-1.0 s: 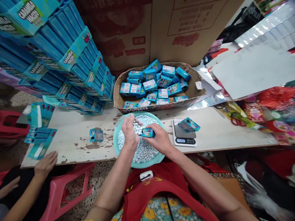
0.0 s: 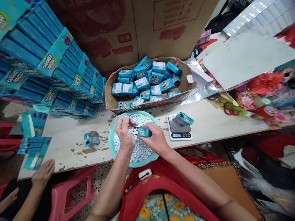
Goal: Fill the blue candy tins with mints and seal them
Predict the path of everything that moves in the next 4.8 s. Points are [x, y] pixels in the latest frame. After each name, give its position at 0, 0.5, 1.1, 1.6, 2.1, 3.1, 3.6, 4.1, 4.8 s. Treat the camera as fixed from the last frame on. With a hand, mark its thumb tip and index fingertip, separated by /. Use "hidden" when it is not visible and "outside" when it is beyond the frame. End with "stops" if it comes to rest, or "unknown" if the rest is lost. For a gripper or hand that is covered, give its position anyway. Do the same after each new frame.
blue candy tin: [143, 132] [152, 130] [150, 129] [141, 131] [141, 131] [157, 133] [202, 138] [213, 136] [220, 141]
left hand: [128, 115]/[131, 119] [135, 114]/[136, 116] [131, 120]/[132, 125] [124, 116]/[125, 120] [126, 113]/[129, 120] [131, 119]/[133, 124] [185, 95]/[182, 104] [188, 93]/[186, 103] [177, 90]/[178, 94]
right hand: [139, 136]/[140, 128] [150, 134]/[153, 126] [148, 133]/[150, 126] [136, 136]/[138, 128] [137, 134]/[139, 126] [155, 139]/[158, 129] [202, 138]/[206, 133] [214, 134]/[217, 132] [218, 134]/[218, 132]

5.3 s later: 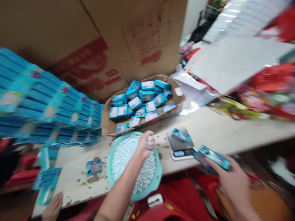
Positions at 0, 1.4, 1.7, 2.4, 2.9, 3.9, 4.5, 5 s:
blue candy tin: hidden [218, 162] [184, 140] [180, 138] [181, 138] [143, 153] [180, 139] [180, 138]
blue candy tin: [181, 136] [180, 135] [131, 134] [113, 150] [102, 160] stops
left hand: [151, 131]/[153, 134] [178, 137]/[177, 135] [124, 145]/[123, 143] unknown

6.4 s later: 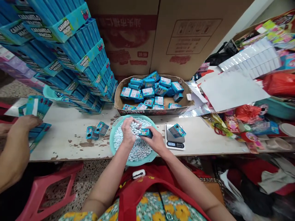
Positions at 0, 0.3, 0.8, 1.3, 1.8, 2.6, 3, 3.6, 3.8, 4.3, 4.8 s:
left hand: [133, 117]/[134, 120] [133, 114]/[133, 117] [135, 113]/[136, 120] [136, 115]/[137, 118] [141, 116]/[143, 118] [137, 127]/[135, 130] [132, 117]/[132, 121] [133, 114]/[134, 120] [133, 113]/[134, 119] [133, 114]/[135, 121] [130, 111]/[131, 119]
right hand: [142, 137]/[144, 130] [141, 136]/[143, 129] [141, 134]/[144, 129] [142, 134]/[144, 129] [145, 136]/[148, 130] [149, 136]/[152, 129] [141, 137]/[143, 131] [143, 136]/[145, 129] [143, 136]/[145, 129] [141, 135]/[144, 128] [148, 137]/[152, 130]

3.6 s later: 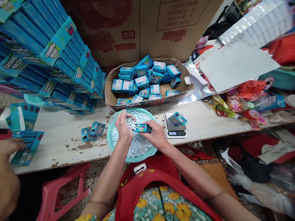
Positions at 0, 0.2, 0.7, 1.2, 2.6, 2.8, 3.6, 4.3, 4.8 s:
blue candy tin: [178, 119] [178, 119] [178, 119] [178, 119] [178, 119] [180, 118] [185, 116] [170, 110] [92, 133]
blue candy tin: [142, 128] [141, 129] [141, 127] [145, 128] [210, 140] [211, 140] [209, 138] [197, 128] [180, 119]
left hand: [125, 110]/[127, 116] [124, 109]/[127, 116] [125, 110]/[129, 118] [121, 107]/[124, 116] [184, 110]/[180, 111] [186, 113]/[182, 114] [180, 112]/[176, 111] [165, 113]/[160, 113] [96, 134]/[88, 139]
right hand: [140, 132]/[141, 125] [140, 132]/[142, 124] [139, 131]/[140, 123] [146, 133]/[149, 124] [212, 141]/[215, 138] [213, 141]/[216, 139] [210, 139]/[214, 137] [197, 131]/[202, 127] [186, 124]/[190, 119]

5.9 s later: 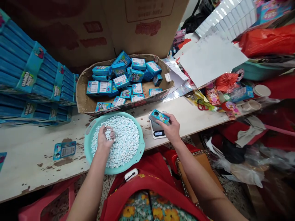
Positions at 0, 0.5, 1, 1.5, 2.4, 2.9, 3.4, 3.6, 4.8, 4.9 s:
blue candy tin: [159, 117] [124, 133] [124, 130] [162, 117] stops
blue candy tin: [121, 81] [121, 81] [121, 81] [119, 81] [125, 150] [134, 136] [128, 134] [120, 138] [118, 133] [118, 132]
right hand: [156, 121]/[160, 114] [121, 139]/[120, 130] [122, 137]/[123, 127] [162, 118]/[166, 113] [131, 161]/[120, 139] [130, 142]/[134, 135] [123, 146]/[124, 138] [114, 150]/[114, 142] [117, 145]/[117, 135] [117, 145]/[116, 135]

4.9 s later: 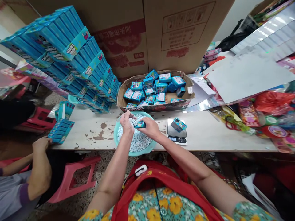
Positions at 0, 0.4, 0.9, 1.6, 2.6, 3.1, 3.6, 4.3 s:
blue candy tin: [140, 125] [134, 121] [133, 115] [136, 119] [131, 120] [135, 116] [137, 115] [152, 117]
left hand: [129, 111]/[129, 115] [126, 110]/[127, 112] [131, 111]/[134, 113] [140, 125]/[140, 126] [126, 110]/[127, 113] [126, 108]/[130, 115] [126, 107]/[130, 113] [130, 112]/[130, 117]
right hand: [138, 129]/[139, 122] [136, 127]/[136, 121] [136, 124]/[137, 118] [144, 124]/[147, 119] [138, 127]/[138, 122] [138, 127]/[138, 121] [137, 126]/[138, 120] [145, 131]/[148, 124]

